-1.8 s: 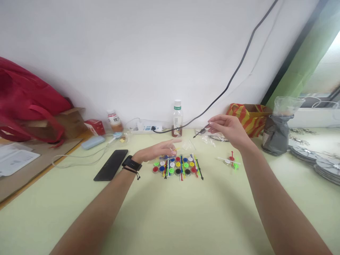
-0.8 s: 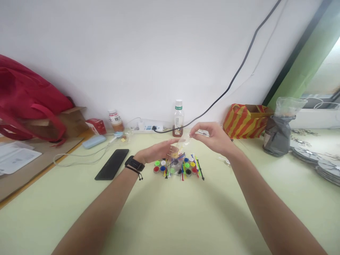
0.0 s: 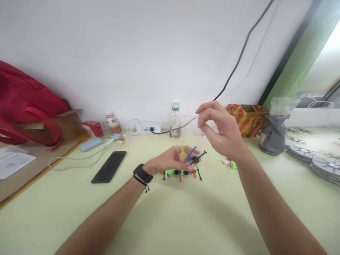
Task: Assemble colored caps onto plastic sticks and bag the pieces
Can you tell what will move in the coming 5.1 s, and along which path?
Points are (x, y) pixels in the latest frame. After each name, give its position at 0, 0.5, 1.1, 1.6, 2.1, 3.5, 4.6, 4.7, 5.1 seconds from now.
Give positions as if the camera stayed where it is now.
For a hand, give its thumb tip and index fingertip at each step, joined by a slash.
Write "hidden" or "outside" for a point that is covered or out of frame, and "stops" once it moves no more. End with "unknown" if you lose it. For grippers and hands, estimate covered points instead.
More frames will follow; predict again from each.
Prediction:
clear plastic bag of pieces: (192, 145) (190, 140) (184, 149) (186, 147) (185, 148) (183, 151) (185, 152) (186, 153) (187, 150)
black stick with black cap: (195, 159) (194, 145) (182, 154) (182, 153) (184, 155) (184, 155) (185, 157) (186, 158) (190, 153)
white stick with white cap: (225, 162) (225, 162) (225, 162) (225, 162) (225, 162) (213, 117) (188, 148) (189, 149) (186, 145)
left hand: (196, 169)/(201, 156) (192, 160)/(192, 141) (191, 161)/(190, 153) (191, 158)/(190, 147) (192, 161)/(190, 147) (190, 161)/(187, 153) (192, 163)/(190, 156) (191, 164)/(191, 153) (194, 162)/(192, 153)
right hand: (203, 124)/(198, 129) (195, 131)/(196, 137) (190, 137)/(185, 136) (189, 136)/(192, 145) (192, 139)/(196, 147) (222, 109)/(223, 106) (196, 139)/(198, 144) (197, 138)/(198, 143) (196, 135)/(194, 138)

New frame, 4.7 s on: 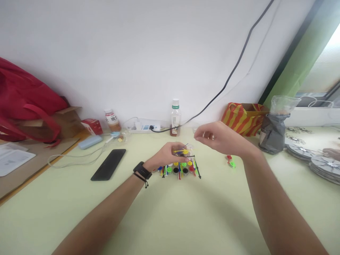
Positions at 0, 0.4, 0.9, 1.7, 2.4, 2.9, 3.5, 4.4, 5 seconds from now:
clear plastic bag of pieces: (185, 151) (186, 148) (185, 152) (182, 174) stops
black stick with black cap: (185, 156) (189, 151) (189, 154) (185, 184) (185, 184) (184, 186) (186, 187) (185, 187) (183, 183)
white stick with white cap: (189, 147) (186, 143) (183, 148) (178, 176) (178, 177) (176, 180) (178, 180) (178, 179) (176, 177)
red stick with red cap: (229, 157) (229, 157) (229, 157) (212, 126) (186, 155) (181, 176) (182, 177) (181, 174) (179, 173)
green stick with green cap: (233, 164) (233, 164) (233, 164) (233, 164) (233, 164) (233, 164) (229, 158) (189, 147) (188, 159)
left hand: (190, 162)/(190, 151) (193, 161)/(192, 151) (195, 160)/(193, 157) (190, 191)/(186, 185) (190, 192)/(187, 179) (190, 192)/(187, 181) (191, 194)/(187, 183) (191, 196)/(188, 181) (189, 189)/(184, 174)
right hand: (197, 136)/(197, 141) (195, 133)/(194, 137) (229, 148)/(230, 150) (224, 124)/(222, 123) (188, 145)/(188, 150) (194, 141)/(198, 146) (223, 153)/(228, 153) (187, 140)/(192, 141) (187, 149)/(189, 148)

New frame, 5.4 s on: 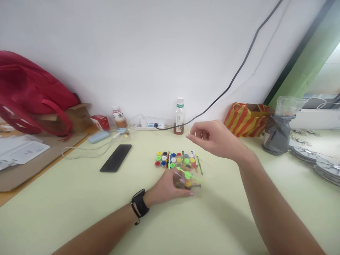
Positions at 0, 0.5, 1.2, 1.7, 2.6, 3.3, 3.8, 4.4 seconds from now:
clear plastic bag of pieces: (188, 176) (186, 169) (183, 176) (181, 176) (182, 182) (184, 187) (186, 185) (184, 182)
black stick with black cap: (190, 186) (189, 179) (183, 184) (179, 185) (185, 189) (187, 193) (189, 192) (187, 190)
green stick with green cap: (188, 175) (188, 167) (185, 173) (181, 171) (182, 175) (183, 179) (188, 176) (186, 173)
left hand: (194, 194)/(188, 184) (191, 182)/(187, 170) (178, 164)/(182, 160) (179, 164)/(177, 162) (181, 173)/(175, 171) (179, 179)/(176, 177) (183, 172)/(182, 174) (183, 171)/(182, 172)
right hand: (190, 138)/(197, 143) (193, 155)/(192, 158) (190, 181)/(182, 177) (193, 164)/(192, 171) (186, 168)/(185, 173) (184, 170)/(185, 176) (191, 175)/(184, 179) (196, 165)/(193, 167)

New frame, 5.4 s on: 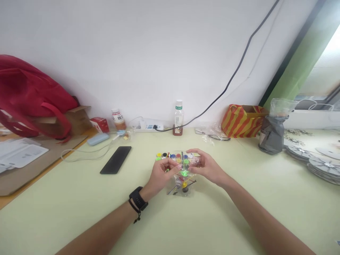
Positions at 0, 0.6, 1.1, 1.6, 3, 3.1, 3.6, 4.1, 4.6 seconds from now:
red stick with red cap: (180, 183) hidden hidden (182, 180) (179, 176) (180, 175) (178, 176) (180, 175) (179, 173)
green stick with green cap: (184, 173) (184, 171) (182, 170) (184, 171) (181, 169) stops
left hand: (182, 167)/(179, 169) (180, 166)/(178, 164) (178, 164)/(175, 163) (180, 165)/(176, 166) (176, 160)/(176, 156) (176, 160)/(176, 158) (175, 158)/(175, 158) (176, 162)/(174, 160) (172, 158)/(173, 157)
right hand: (188, 171)/(186, 155) (189, 170)/(187, 157) (194, 170)/(192, 162) (194, 168)/(191, 162) (190, 160)/(188, 156) (191, 159)/(189, 155) (188, 162)/(188, 162) (188, 160)/(188, 161) (192, 160)/(188, 161)

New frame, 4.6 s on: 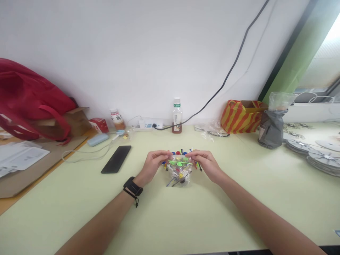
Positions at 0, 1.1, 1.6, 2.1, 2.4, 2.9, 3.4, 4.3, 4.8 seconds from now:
clear plastic bag of pieces: (179, 173) (181, 170) (183, 171) (182, 174) (181, 177) (185, 183) (192, 190) (235, 147) (235, 147)
black stick with black cap: (182, 180) (185, 177) (187, 176) (187, 178) (185, 182) (189, 190) (197, 197) hidden hidden
green stick with green cap: (180, 164) (181, 162) (182, 161) (182, 165) (181, 167) (186, 172) (192, 179) (219, 157) (231, 148)
left hand: (171, 156)/(172, 155) (174, 159)/(174, 154) (173, 159)/(175, 158) (178, 163)/(178, 163) (181, 165)/(181, 166) (183, 170)/(181, 173) (185, 175)/(178, 177) (181, 171)/(180, 175) (173, 162)/(174, 162)
right hand: (191, 157)/(187, 158) (188, 158)/(186, 154) (192, 157)/(187, 158) (188, 158)/(184, 153) (183, 164)/(184, 167) (191, 172)/(190, 174) (197, 178)/(199, 179) (218, 149)/(220, 151) (206, 156)/(206, 157)

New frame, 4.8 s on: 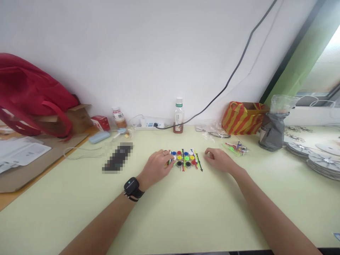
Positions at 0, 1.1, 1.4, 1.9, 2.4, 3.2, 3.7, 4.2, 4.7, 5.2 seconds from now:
black plastic stick: (199, 162) (199, 162) (199, 162) (200, 162) (201, 161) (201, 154) (201, 155) (203, 155) stops
black round cap: (188, 164) (188, 164) (188, 164) (188, 164) (188, 164) (188, 164) (187, 164) (188, 167) (187, 176) (183, 176)
left hand: (174, 161)/(175, 162) (145, 151)/(141, 148) (165, 156)/(166, 150) (174, 164)/(178, 158) (174, 166)/(179, 162) (177, 168)/(182, 164) (187, 180)/(193, 167) (187, 181)/(191, 173) (186, 177)/(191, 177) (186, 179)/(188, 178)
right hand: (207, 157)/(206, 157) (207, 158)/(205, 156) (204, 155)/(204, 157) (201, 161)/(202, 163) (204, 160)/(205, 163) (202, 158)/(199, 154) (203, 159)/(201, 160) (207, 158)/(203, 157) (209, 158)/(204, 157) (208, 158)/(202, 153)

